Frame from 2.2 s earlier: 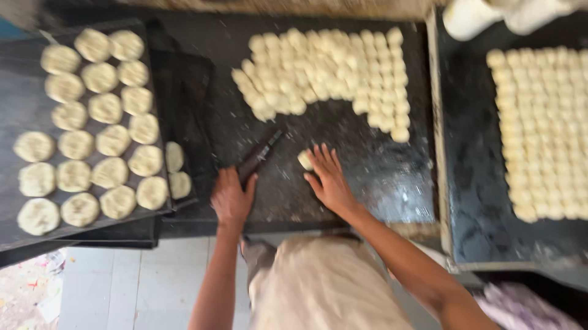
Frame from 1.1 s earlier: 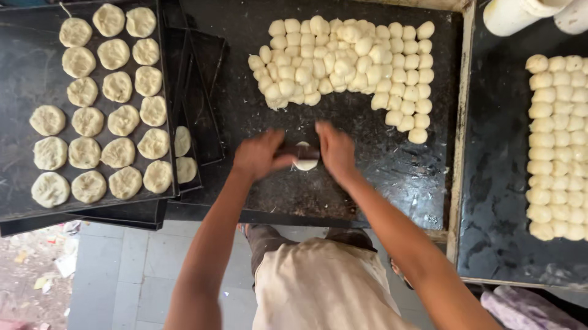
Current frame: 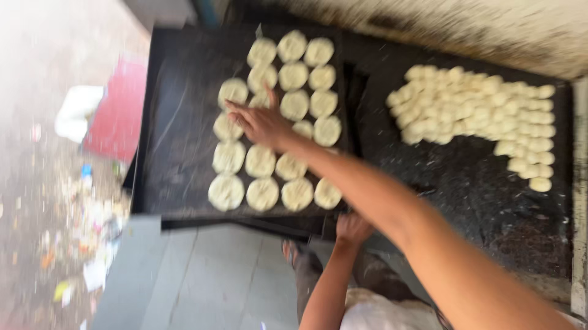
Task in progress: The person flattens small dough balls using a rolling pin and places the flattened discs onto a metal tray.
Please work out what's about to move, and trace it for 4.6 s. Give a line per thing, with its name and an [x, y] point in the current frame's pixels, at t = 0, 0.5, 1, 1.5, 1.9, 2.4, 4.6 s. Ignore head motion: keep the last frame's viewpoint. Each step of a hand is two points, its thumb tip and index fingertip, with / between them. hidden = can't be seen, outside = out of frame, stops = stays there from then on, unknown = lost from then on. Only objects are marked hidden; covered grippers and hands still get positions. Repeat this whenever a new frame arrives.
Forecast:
dark wooden rolling pin: [397, 198] [370, 185] [370, 177] [374, 185] [400, 182] [370, 174] hidden
small dough ball: hidden hidden [420, 166] [427, 190] [412, 198] [417, 188] hidden
left hand: [378, 211]/[371, 199] [368, 194]/[351, 180] [371, 192]/[352, 184] [377, 190]/[356, 179] [404, 188]/[381, 173] [371, 187]/[352, 175] unknown
right hand: [234, 106]/[222, 87] [498, 149]/[510, 137] [427, 173]/[419, 158] [409, 225]/[424, 188] [415, 160]/[413, 155] [407, 183]/[404, 181] [438, 188]/[443, 168]

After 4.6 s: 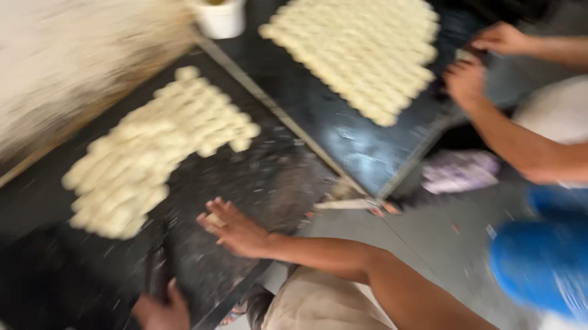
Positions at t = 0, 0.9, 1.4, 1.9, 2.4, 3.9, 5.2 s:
dark wooden rolling pin: hidden [185, 266] [141, 290] [157, 286] [185, 270] [152, 289] [173, 295]
small dough ball: [214, 222] [193, 254] [180, 250] outside outside hidden hidden
small dough ball: hidden hidden hidden hidden hidden [183, 248] outside
right hand: [223, 232]/[202, 221] [173, 231]/[168, 228] [179, 242]/[173, 232] outside outside [205, 285]/[174, 258] outside

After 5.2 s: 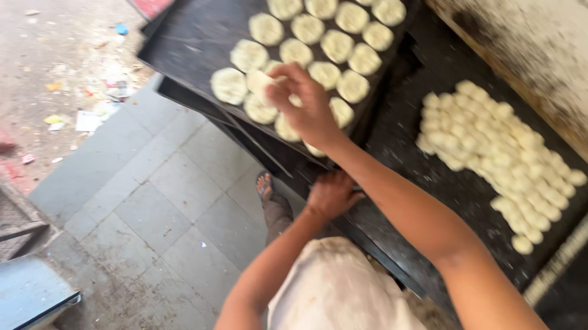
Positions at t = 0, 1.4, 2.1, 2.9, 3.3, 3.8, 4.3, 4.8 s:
dark wooden rolling pin: [356, 191] [369, 183] [387, 189] [381, 182] [373, 190] stops
small dough ball: [263, 84] [231, 91] stops
small dough ball: hidden [445, 217] [428, 213] [412, 201] [313, 129] [205, 75] stops
left hand: [362, 194]/[350, 181] [363, 196]/[349, 179] [381, 201]/[370, 181] [378, 200]/[361, 184] [376, 203]/[361, 189] [376, 201]/[373, 184] [365, 202]/[348, 182] [363, 204]/[352, 185]
right hand: [271, 100]/[272, 90] [442, 228]/[453, 208] [400, 227]/[419, 207] [421, 196]/[428, 189] [327, 125]/[319, 125] [203, 68]/[202, 78] [442, 159]/[439, 140] [441, 228]/[454, 212]

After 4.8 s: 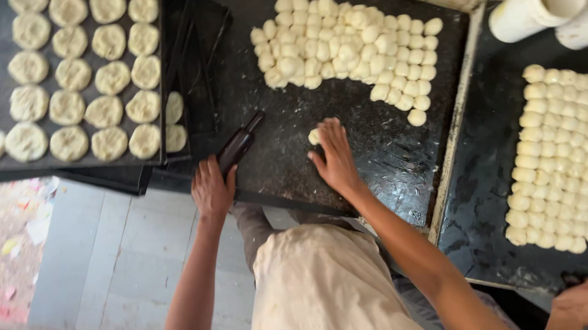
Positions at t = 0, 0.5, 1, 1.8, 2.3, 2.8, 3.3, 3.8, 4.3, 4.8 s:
dark wooden rolling pin: [234, 149] [257, 145] [301, 138] [241, 139] [268, 131] [255, 140] [290, 125] [316, 153] [255, 141] [262, 141]
small dough ball: [316, 137] [311, 138] [307, 149] outside [25, 98] stops
small dough ball: hidden hidden hidden hidden hidden [327, 77] [324, 134] [327, 132] [182, 135] outside
left hand: [232, 166]/[209, 154] [262, 162]/[239, 153] [296, 145]/[276, 127] [248, 148]/[232, 135] [262, 157]/[260, 148] [253, 154]/[232, 142] [294, 146]/[272, 138] [307, 157]/[294, 138] [263, 152]/[247, 145] [272, 157]/[263, 144]
right hand: [315, 146]/[315, 124] [292, 173]/[303, 139] [319, 118]/[317, 114] outside [95, 112]/[92, 105] [323, 95]/[317, 82] [327, 130]/[328, 121] [348, 115]/[350, 105] [177, 116]/[195, 122] outside

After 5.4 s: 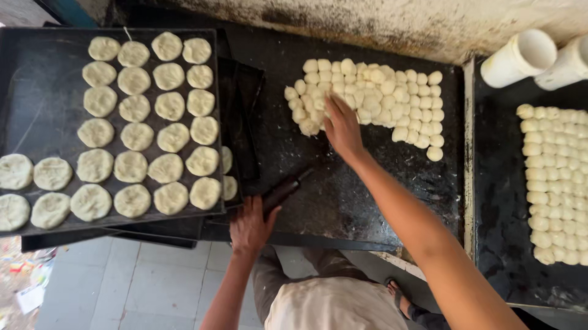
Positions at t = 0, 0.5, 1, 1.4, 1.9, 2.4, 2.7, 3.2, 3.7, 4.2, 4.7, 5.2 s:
dark wooden rolling pin: [278, 194] [281, 192] [291, 181] [332, 189] [276, 178] [278, 196] [276, 190] [267, 194] [290, 187] [286, 185] [323, 175] [305, 183]
small dough ball: hidden [353, 176] [347, 176] [346, 195] [333, 174] [43, 132] [55, 140] stops
small dough ball: hidden hidden hidden hidden hidden hidden hidden hidden [322, 133] [325, 159] [342, 172] [342, 172]
left hand: [277, 210]/[257, 200] [283, 202]/[259, 199] [299, 203]/[276, 194] [333, 197]/[310, 184] [286, 194]/[264, 196] [286, 197]/[268, 193] [287, 197]/[270, 187] [271, 207]/[252, 193] [287, 205]/[272, 190] [286, 202]/[269, 189] [321, 187]/[301, 173] [301, 196]/[289, 183]
right hand: [323, 121]/[321, 106] [358, 179]/[353, 160] [342, 210]/[347, 179] [345, 160]/[341, 155] [335, 178]/[337, 171] [61, 139]/[63, 142] [36, 131]/[39, 136] [309, 164]/[318, 157] [330, 137]/[323, 129] [333, 175]/[321, 171] [348, 160]/[344, 152] [351, 156]/[352, 147]

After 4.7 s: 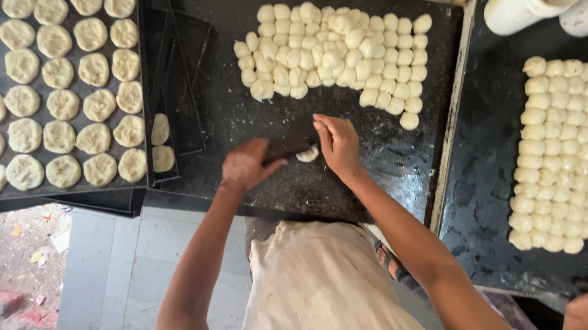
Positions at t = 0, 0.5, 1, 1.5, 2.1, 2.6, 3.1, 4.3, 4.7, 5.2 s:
dark wooden rolling pin: [287, 148] [268, 156] [240, 155] [241, 156] [243, 158] [245, 158] [242, 153] [264, 138] [276, 153] [270, 143]
small dough ball: [307, 152] [307, 152] [145, 148] outside outside stops
small dough ball: hidden hidden hidden hidden hidden hidden [284, 135] [349, 143] stops
left hand: [284, 162]/[265, 145] [263, 170]/[250, 155] [244, 166]/[229, 159] [264, 169]/[258, 153] [243, 171]/[224, 163] [248, 176]/[224, 162] [243, 166]/[222, 160] [266, 153]/[246, 145] [276, 170]/[256, 161] [269, 159]/[250, 151]
right hand: [315, 133]/[313, 122] [316, 129]/[320, 118] [134, 123]/[142, 135] outside [326, 140]/[339, 152] [279, 99]/[273, 78] [309, 137]/[302, 118] outside outside [309, 41]/[317, 35]

